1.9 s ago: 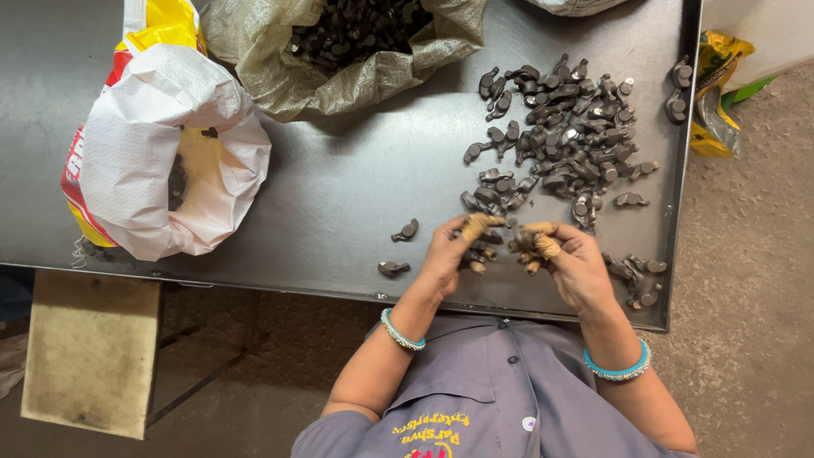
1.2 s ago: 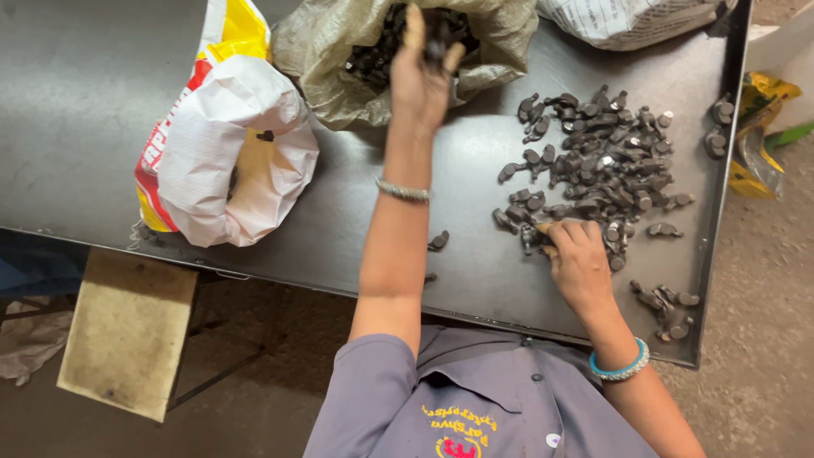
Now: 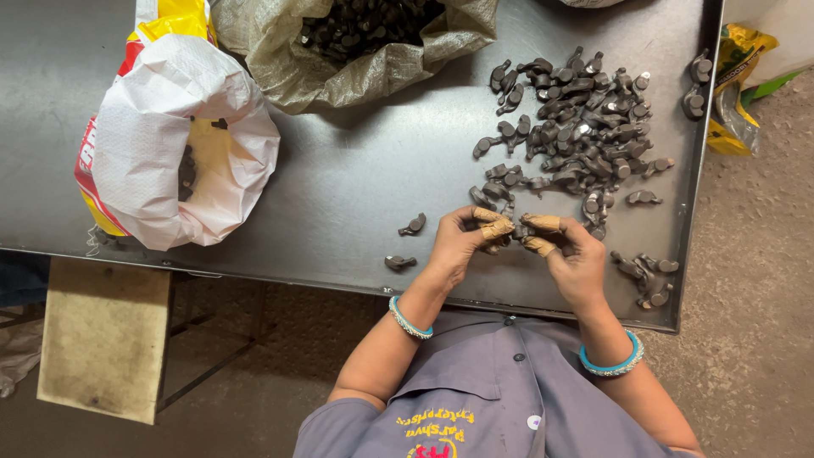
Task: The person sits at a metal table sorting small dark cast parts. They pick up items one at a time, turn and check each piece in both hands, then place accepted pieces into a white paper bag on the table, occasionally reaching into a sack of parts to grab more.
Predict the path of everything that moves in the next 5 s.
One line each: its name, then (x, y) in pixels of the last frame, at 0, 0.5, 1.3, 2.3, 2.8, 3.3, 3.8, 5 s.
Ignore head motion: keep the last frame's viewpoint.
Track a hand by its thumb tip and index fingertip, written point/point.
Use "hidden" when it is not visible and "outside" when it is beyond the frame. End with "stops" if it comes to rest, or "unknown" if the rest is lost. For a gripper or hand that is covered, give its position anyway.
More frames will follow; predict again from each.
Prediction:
handful of dark cast parts: (487, 235) (493, 243) (493, 243) (468, 229) (476, 228) (482, 233) (477, 231) (494, 239)
small dark cast part: hidden hidden hidden (540, 194) (548, 229) (562, 226) (565, 219) (540, 232)
left hand: (502, 224)/(502, 219) (500, 217)/(501, 219) (503, 216)/(503, 217) (475, 209)/(478, 203) (491, 221)/(483, 183) (501, 226)/(492, 189) (491, 217)/(489, 194) (500, 220)/(510, 212)
right hand: (538, 241)/(536, 219) (541, 228)/(528, 220) (543, 227)/(532, 224) (531, 205)/(539, 177) (546, 242)/(572, 218) (573, 227)/(560, 201) (582, 224)/(566, 204) (540, 245)/(554, 223)

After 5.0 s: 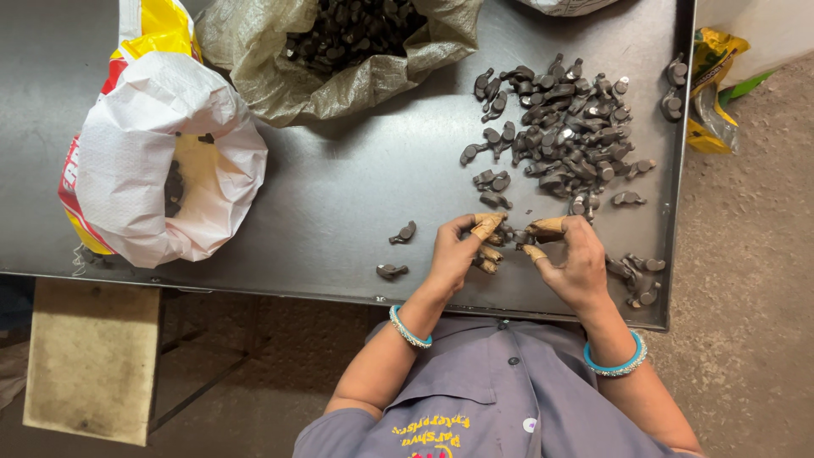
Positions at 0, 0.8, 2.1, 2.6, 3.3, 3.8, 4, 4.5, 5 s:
handful of dark cast parts: (486, 246) (484, 261) (467, 222) (474, 223) (466, 234) (233, 219) (319, 204) (479, 241) (460, 230)
small dark cast part: hidden hidden hidden hidden hidden (499, 223) (498, 223) (520, 232) (492, 292)
left hand: (490, 226)/(500, 217) (500, 230)/(511, 238) (453, 183)/(478, 180) (469, 193)/(486, 190) (480, 217)/(480, 213) (201, 207)/(189, 195) (302, 187)/(294, 175) (495, 230)/(497, 229) (485, 223)/(481, 215)
right hand: (531, 249)/(544, 226) (542, 228)/(530, 215) (472, 244)/(481, 214) (505, 232)/(511, 207) (523, 234)/(512, 225) (489, 235)/(500, 215) (492, 227)/(497, 217) (542, 232)/(550, 212) (534, 247)/(532, 228)

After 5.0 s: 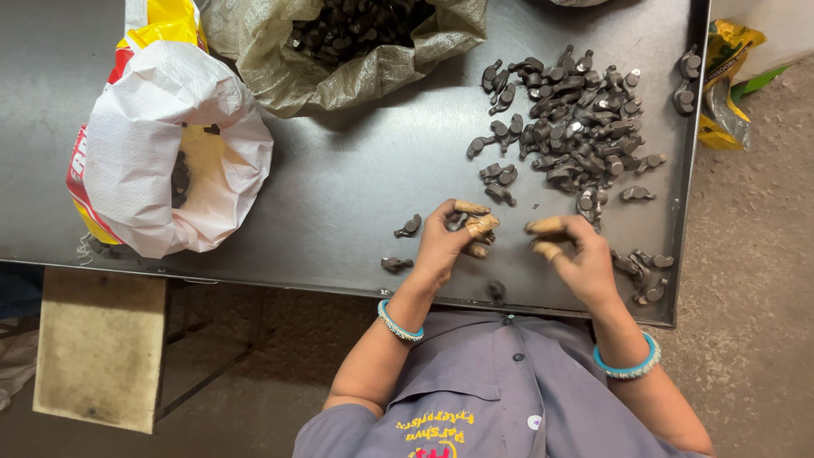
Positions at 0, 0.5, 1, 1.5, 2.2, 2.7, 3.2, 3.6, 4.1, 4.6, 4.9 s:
handful of dark cast parts: (464, 228) (464, 217) (481, 200) (473, 232) (475, 237) (481, 242) (483, 247) (482, 258) (295, 205) (444, 223) (484, 245)
small dark cast part: (496, 291) (478, 271) (524, 230) (527, 226) (524, 225) (520, 227) (516, 227) (514, 233) (187, 155) stops
small dark cast part: hidden hidden hidden hidden hidden hidden hidden hidden (495, 201) (523, 223) (524, 222)
left hand: (491, 220)/(486, 213) (483, 207)/(480, 184) (497, 184)/(492, 157) (494, 224)/(497, 216) (499, 241)/(494, 227) (499, 229)/(498, 231) (495, 224)/(498, 232) (496, 230)/(504, 239) (263, 182)/(269, 165) (454, 207)/(463, 202) (512, 245)/(509, 242)
right hand: (540, 246)/(538, 227) (491, 286)/(469, 268) (528, 245)/(529, 215) (540, 238)/(548, 208) (535, 229)/(545, 207) (528, 233)/(533, 211) (530, 232)/(531, 211) (529, 236)/(529, 219) (500, 211)/(491, 193) (539, 226)/(549, 204) (542, 228)/(549, 203)

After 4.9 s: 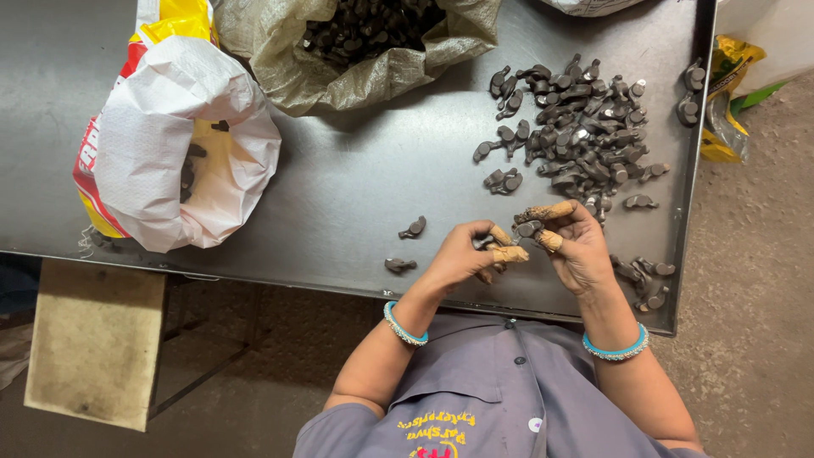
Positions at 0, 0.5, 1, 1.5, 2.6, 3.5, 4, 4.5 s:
handful of dark cast parts: (486, 249) (490, 257) (487, 266) (483, 258) (337, 43) hidden hidden hidden
small bunch of dark cast parts: hidden hidden hidden hidden (514, 207) (532, 228) (501, 190) (505, 232)
left hand: (514, 251)/(511, 247) (505, 233)/(510, 242) (498, 229)/(514, 246) (494, 230)/(505, 238) outside (475, 218)/(491, 222) (471, 182)/(471, 162) (523, 87)/(520, 53)
right hand: (544, 234)/(552, 210) (537, 241)/(537, 214) (536, 232)/(529, 218) (528, 236)/(522, 219) (510, 217)/(517, 195) (543, 225)/(524, 213) (506, 199)/(490, 180) (512, 235)/(498, 226)

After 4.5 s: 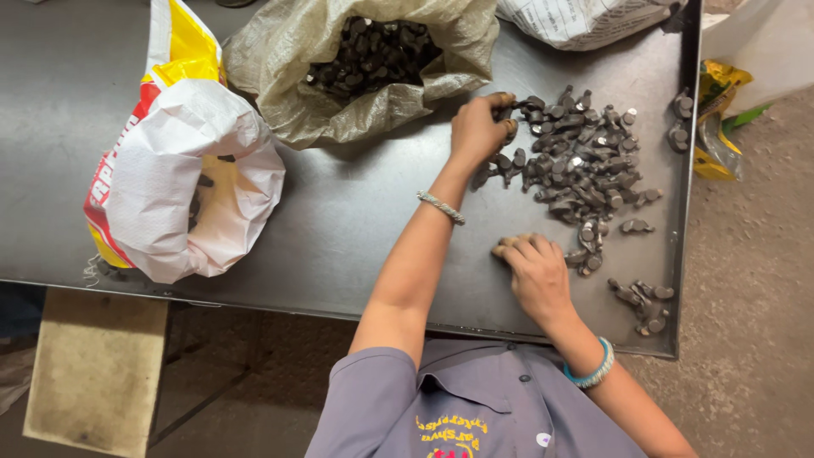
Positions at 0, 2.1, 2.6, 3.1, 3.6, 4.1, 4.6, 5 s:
small bunch of dark cast parts: (505, 257) (496, 240) (499, 248) (501, 250) (509, 241) (531, 240) (540, 247) (534, 253)
right hand: (511, 260)/(498, 252) (510, 252)/(496, 240) (512, 254)/(498, 245) (516, 254)/(499, 243) (518, 239)/(502, 231) (534, 240)/(532, 230) (557, 252)/(564, 240) (550, 258)/(552, 240)

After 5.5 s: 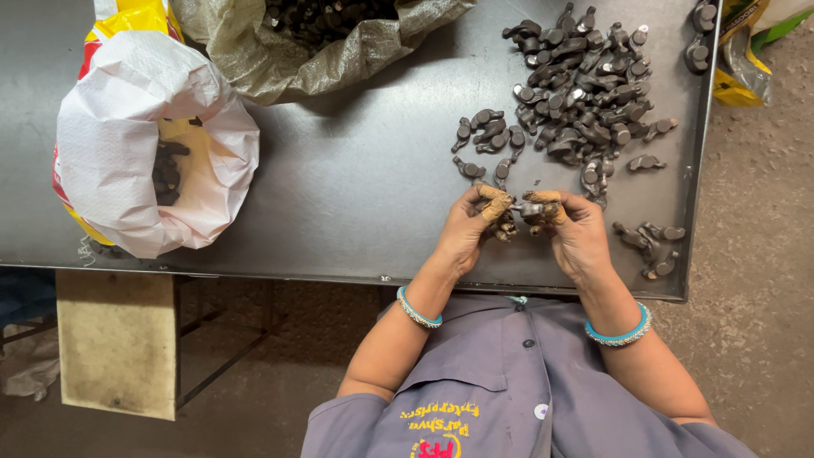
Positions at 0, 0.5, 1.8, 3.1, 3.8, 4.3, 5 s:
handful of dark cast parts: (495, 220) (470, 215) (481, 188) (450, 161) (496, 235) (505, 247) (493, 245)
small dark cast part: hidden hidden (544, 201) (531, 209) (544, 204) (537, 207) (528, 211)
left hand: (504, 200)/(503, 192) (461, 176)/(488, 188) (501, 195)/(488, 165) (472, 152)/(465, 128) (524, 218)/(522, 218) (519, 216)/(526, 219) (506, 212)/(516, 216)
right hand: (553, 206)/(537, 198) (517, 214)/(517, 191) (552, 210)/(560, 190) (523, 211)/(523, 195) (566, 203)/(577, 186) (559, 204)/(555, 185) (547, 203)/(544, 188)

